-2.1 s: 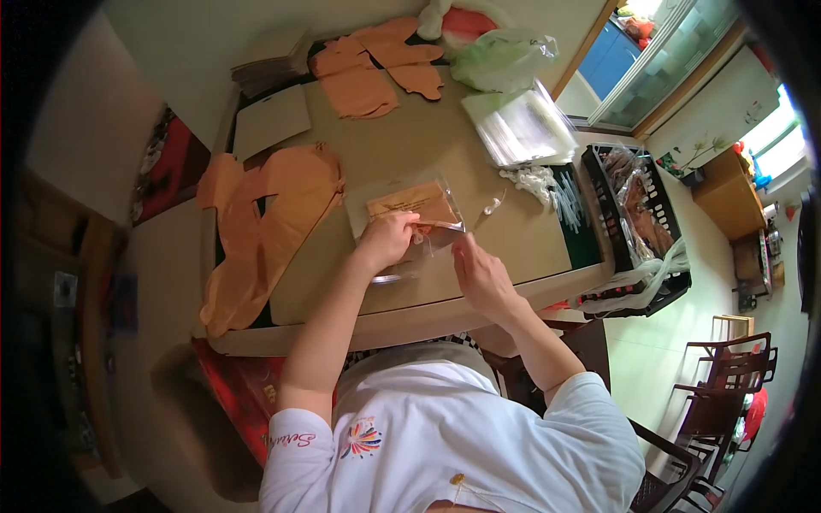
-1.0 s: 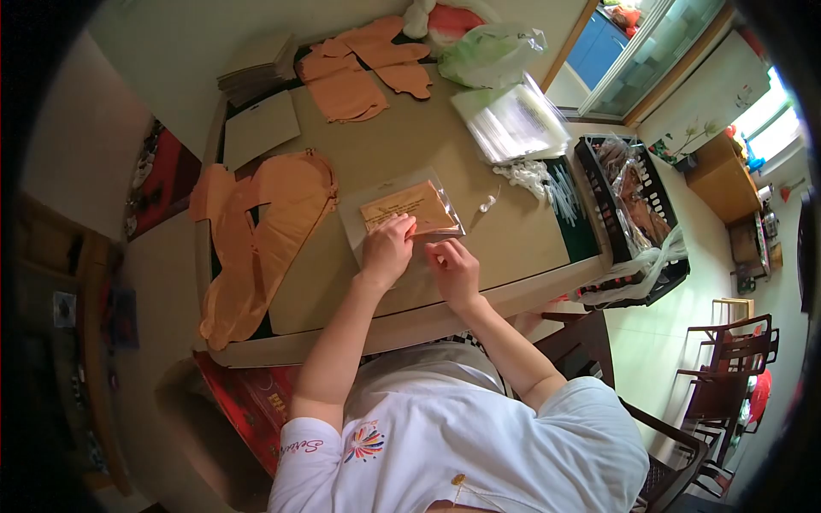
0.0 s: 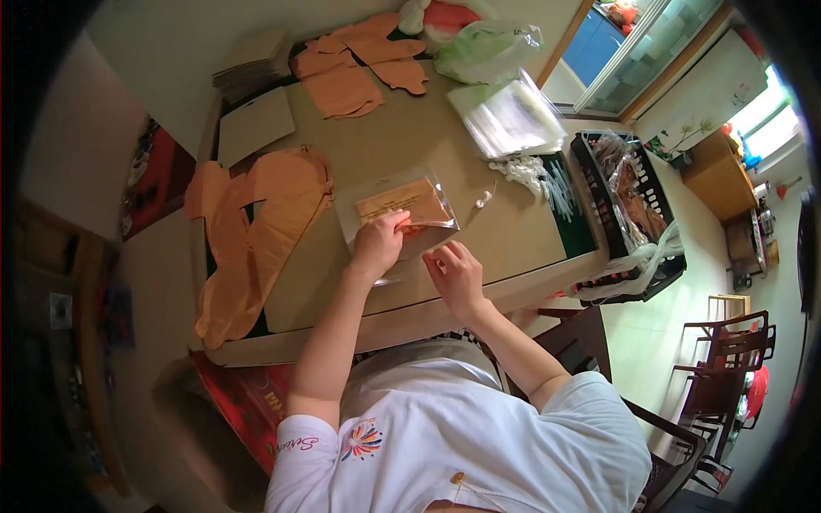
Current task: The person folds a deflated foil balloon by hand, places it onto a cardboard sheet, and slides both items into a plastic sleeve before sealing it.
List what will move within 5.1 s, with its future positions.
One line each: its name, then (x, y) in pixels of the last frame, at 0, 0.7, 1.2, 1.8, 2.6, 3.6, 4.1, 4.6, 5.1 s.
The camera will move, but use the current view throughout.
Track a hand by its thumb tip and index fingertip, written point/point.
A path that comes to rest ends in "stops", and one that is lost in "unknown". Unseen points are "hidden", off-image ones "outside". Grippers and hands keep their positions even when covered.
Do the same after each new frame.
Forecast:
thin white straw: hidden hidden hidden hidden hidden (406, 271) (416, 211) hidden hidden
left hand: (398, 228)/(406, 211) (399, 224)/(406, 210) (386, 221)/(398, 206) (382, 217)/(399, 205) (387, 223)/(400, 209) (370, 269)/(367, 245) (375, 276)/(365, 252) (373, 261)/(356, 238) (368, 254)/(353, 227)
right hand: (427, 257)/(434, 261) (423, 256)/(428, 258) (420, 261)/(426, 261) (432, 257)/(438, 257) (414, 237)/(418, 236) (426, 286)/(428, 286) (396, 261)/(399, 257) (421, 235)/(421, 209) (385, 210)/(371, 196)

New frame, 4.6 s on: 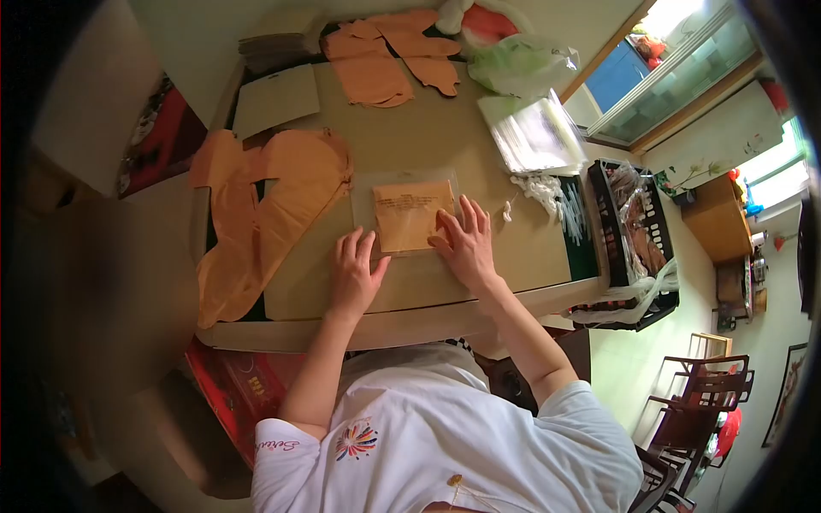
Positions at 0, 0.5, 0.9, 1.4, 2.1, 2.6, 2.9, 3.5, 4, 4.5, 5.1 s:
left hand: (385, 258)/(372, 233) (382, 250)/(370, 221) (385, 252)/(374, 223) (385, 259)/(381, 232) (363, 260)/(360, 243) (364, 252)/(346, 229) (364, 241)/(348, 218) (460, 269)/(459, 264) (459, 264)/(459, 257) (464, 260)/(460, 260) (144, 210)/(150, 203)
right hand: (437, 238)/(441, 213) (405, 208)/(393, 192) (386, 214)/(381, 194) (387, 211)/(386, 190) (466, 251)/(473, 245) (480, 238)/(476, 240) (481, 231)/(481, 230) (467, 253)/(469, 242) (469, 251)/(471, 235) (468, 251)/(470, 236) (471, 255)/(463, 251)

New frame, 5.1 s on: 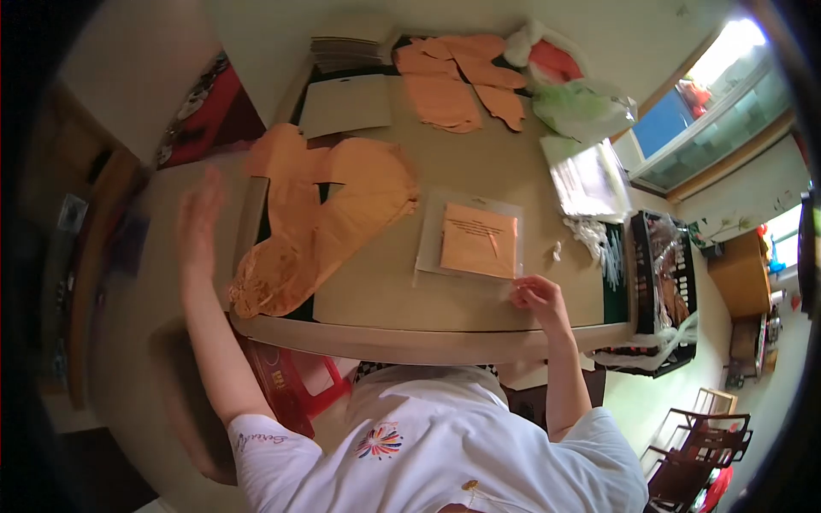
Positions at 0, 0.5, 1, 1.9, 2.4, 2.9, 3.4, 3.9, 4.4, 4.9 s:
thin white straw: (494, 245) (494, 251) (493, 246) (491, 237) (492, 231) (490, 226) (489, 225) (487, 229) (491, 240) hidden
left hand: (205, 191)/(212, 185) (267, 209)/(267, 208) (437, 282)/(439, 247) (445, 299)/(441, 280) (442, 298)/(441, 280) (439, 286)/(439, 263) (443, 286)/(433, 250) (444, 287)/(435, 244) (449, 284)/(439, 246) (442, 278)/(449, 253)
right hand: (521, 288)/(514, 284) (526, 283)/(524, 270) (473, 277)/(469, 250) (470, 269)/(470, 261) (472, 292)/(464, 266) (466, 293)/(460, 268) (457, 298)/(460, 269) (458, 291)/(456, 265) (461, 295)/(456, 267) (459, 294)/(450, 269)

